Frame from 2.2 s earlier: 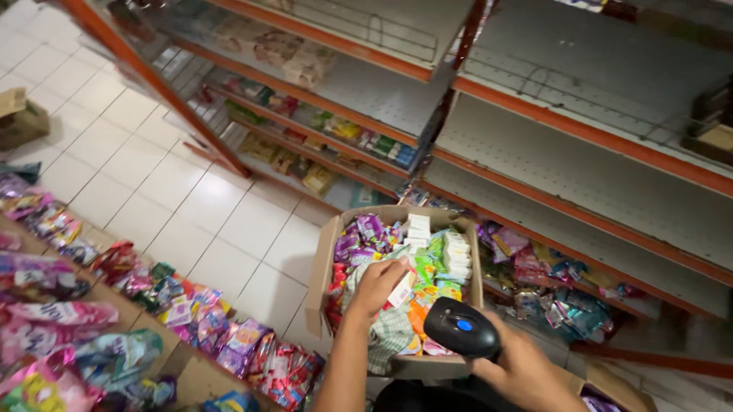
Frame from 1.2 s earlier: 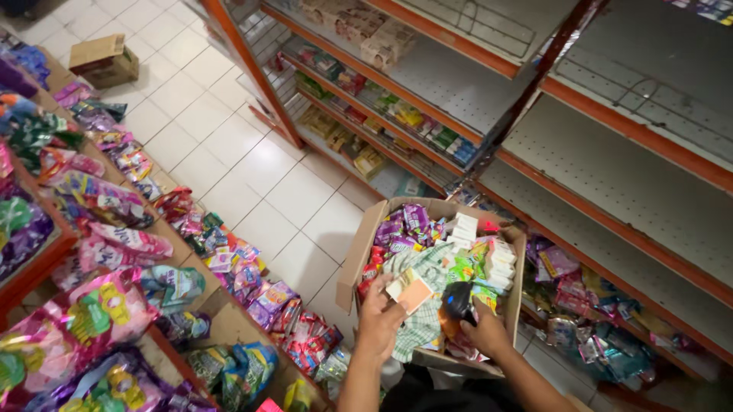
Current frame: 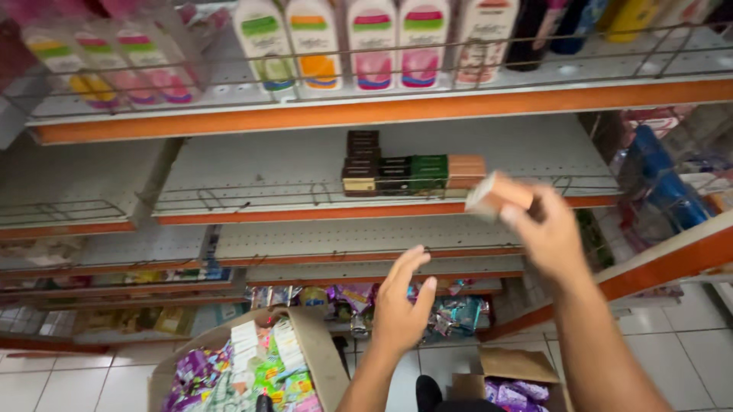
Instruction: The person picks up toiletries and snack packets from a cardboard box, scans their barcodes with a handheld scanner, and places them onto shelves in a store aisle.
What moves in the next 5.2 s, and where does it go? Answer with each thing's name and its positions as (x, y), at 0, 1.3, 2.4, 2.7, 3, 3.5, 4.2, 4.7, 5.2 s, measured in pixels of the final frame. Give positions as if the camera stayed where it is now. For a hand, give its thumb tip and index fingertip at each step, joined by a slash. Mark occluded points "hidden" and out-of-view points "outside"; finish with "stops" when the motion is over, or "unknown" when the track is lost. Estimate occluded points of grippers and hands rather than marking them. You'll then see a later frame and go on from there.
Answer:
green and white checked cloth: (223, 395) (223, 395) outside outside outside outside outside outside outside
small peach and white box: hidden hidden (244, 381) (248, 369) (247, 388) outside hidden hidden outside
left hand: (430, 282)/(425, 257) (329, 409)/(306, 400) (242, 397)/(231, 388) (257, 376)/(245, 372) (250, 389)/(255, 376) outside/(220, 407) outside/(173, 409) outside/(202, 405) outside

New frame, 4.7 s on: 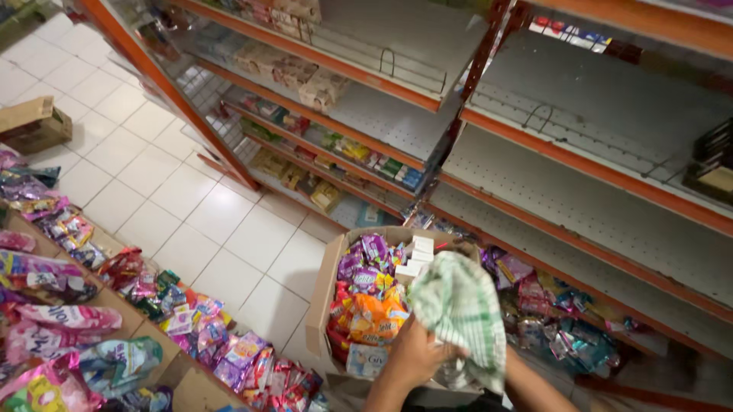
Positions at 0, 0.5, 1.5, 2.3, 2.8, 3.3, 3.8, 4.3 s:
black handheld barcode scanner: hidden hidden (428, 330) (477, 340) (463, 342) (437, 323) (440, 328) (432, 333)
green and white checked cloth: (460, 311) (453, 316) (357, 313) stops
small peach and white box: hidden (409, 336) (347, 327) (400, 300) (414, 309) (367, 317) (412, 323) (626, 331)
left hand: (467, 346)/(444, 302) (432, 335)/(425, 301) (325, 327)/(333, 308) (413, 305)/(407, 272) (415, 308)/(425, 279) (381, 317)/(375, 294) (386, 305)/(406, 300) (598, 324)/(597, 326)
right hand: (446, 287)/(434, 270) (436, 287)/(424, 281) (431, 359)/(440, 328) (483, 376)/(470, 345) (477, 383)/(459, 354) (435, 347)/(443, 337) (450, 353)/(457, 322) (650, 335)/(633, 320)

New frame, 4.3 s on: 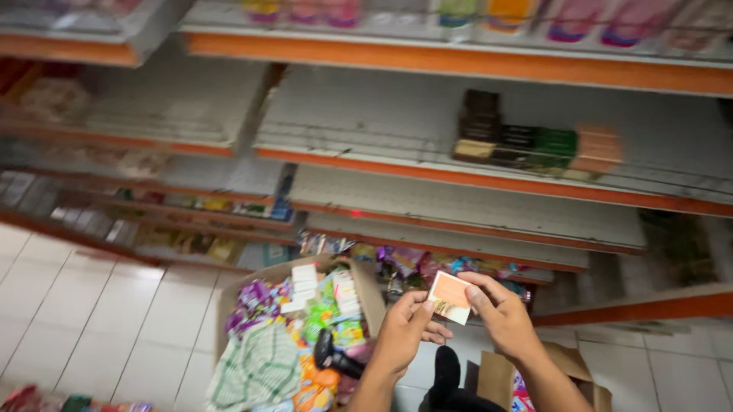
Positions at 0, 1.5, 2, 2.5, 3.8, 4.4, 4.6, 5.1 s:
green and white checked cloth: (259, 366) (259, 366) (259, 366) (259, 366) (283, 355) (294, 348) (290, 353) (310, 358)
small white soap box: hidden hidden (304, 318) (304, 318) (309, 313) (300, 322) (298, 330) (318, 304)
left hand: (428, 302)/(436, 299) (497, 314)/(490, 308) (386, 364)/(383, 361) outside (248, 337)/(248, 331) (286, 340)/(262, 315) (282, 344)/(274, 322) (278, 372)/(272, 359)
right hand: (470, 292)/(461, 281) (604, 131)/(593, 124) (467, 287)/(460, 282) (328, 332)/(323, 317) (316, 323)/(314, 307) (301, 338)/(293, 320) (295, 341)/(286, 326) (309, 307)/(305, 313)

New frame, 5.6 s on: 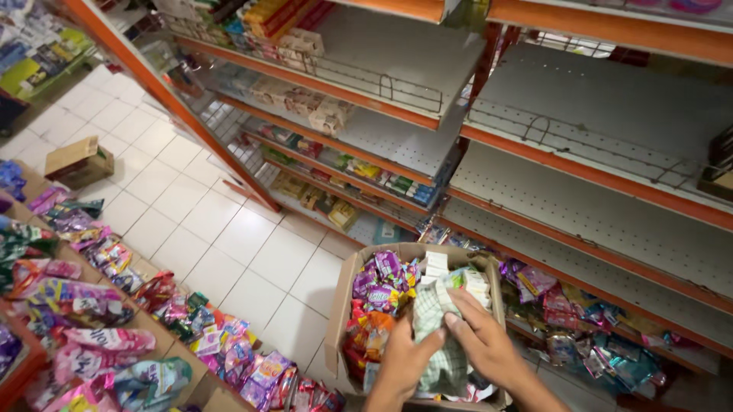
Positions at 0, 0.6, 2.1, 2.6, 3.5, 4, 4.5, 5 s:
green and white checked cloth: (440, 332) (406, 311) (367, 306) (409, 332) (411, 355) (364, 365) (361, 349) (436, 343)
small white soap box: hidden hidden (640, 191) (651, 167) (691, 169) stops
small white soap box: hidden hidden (432, 281) (432, 281) (432, 281) (432, 281) (422, 284) (445, 318)
left hand: (442, 330)/(438, 304) (392, 329)/(369, 307) (379, 271)/(379, 260) (376, 282)/(376, 271) (380, 349)/(385, 340) (327, 384)/(333, 354) (328, 368)/(334, 344) (422, 303)/(422, 284)
right hand: (452, 317)/(445, 292) (455, 323)/(447, 298) (678, 207)/(679, 187) (697, 168)/(676, 131) (690, 203)/(689, 192) (442, 311)/(436, 295) (426, 305)/(435, 294) (449, 323)/(437, 310)

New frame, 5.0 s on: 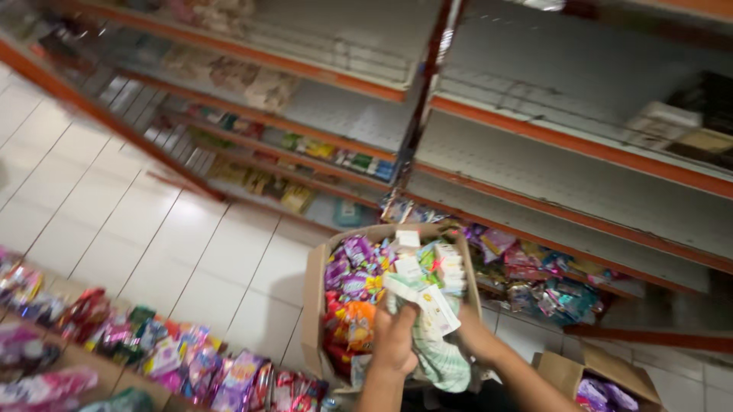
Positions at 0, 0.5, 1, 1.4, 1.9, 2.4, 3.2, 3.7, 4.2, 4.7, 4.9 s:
green and white checked cloth: (433, 340) (502, 305) (439, 284) (449, 275) (454, 285) (461, 287) (396, 364) (385, 325) stops
small white soap box: (439, 311) hidden hidden hidden hidden hidden (402, 324) (421, 318) (363, 319) (370, 287) (384, 273)
left hand: (420, 304)/(416, 281) (451, 303)/(442, 285) (420, 286)/(414, 277) (438, 288)/(426, 274) (443, 295)/(431, 274) (455, 304)/(426, 278) (364, 339)/(364, 327) (398, 312)/(406, 303) (345, 315)/(352, 302) (350, 277)/(358, 271) (367, 264)/(374, 257)
right hand: (442, 314)/(427, 301) (494, 306)/(480, 289) (445, 288)/(443, 271) (458, 271)/(452, 258) (462, 272)/(462, 254) (470, 276)/(456, 261) (411, 343)/(397, 325) (440, 329)/(422, 306) (432, 346)/(442, 300) (439, 360)/(444, 313) (431, 355)/(442, 302)

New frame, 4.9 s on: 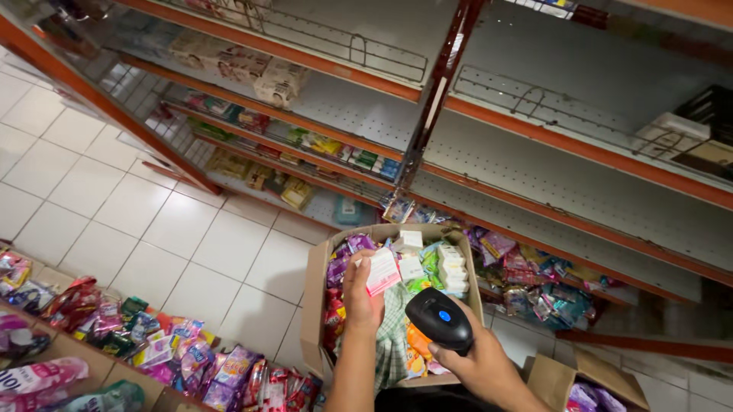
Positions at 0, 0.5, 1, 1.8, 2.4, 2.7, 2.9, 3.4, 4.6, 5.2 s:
black handheld barcode scanner: (439, 320) (414, 308) (417, 330) (417, 330) (417, 330) (417, 330) (417, 330) (417, 330) (417, 330) hidden
green and white checked cloth: (391, 338) (391, 338) (391, 338) (391, 338) (391, 338) (391, 338) (391, 338) (361, 322) (376, 300) (387, 288)
small white soap box: (380, 271) (360, 281) (465, 257) (689, 101) (663, 127) (665, 121) stops
small white soap box: (410, 268) (410, 268) (410, 268) (410, 268) (410, 268) (410, 268) (410, 268) (407, 268) (362, 328) hidden
left hand: (364, 263)/(370, 256) (334, 276)/(354, 261) (460, 262)/(454, 239) (715, 188)/(711, 149) (596, 256)/(584, 234) (460, 328)/(446, 313) (404, 354)/(383, 338) (387, 375)/(371, 356) (351, 306)/(364, 292) (353, 262)/(377, 246)
right hand: (429, 350)/(439, 298) (410, 328)/(416, 293) (490, 282)/(478, 264) (703, 117)/(720, 84) (688, 132)/(690, 126) (634, 195)/(628, 195) (458, 284)/(454, 274) (402, 285)/(415, 267) (400, 317)/(393, 294) (421, 324)/(411, 299)

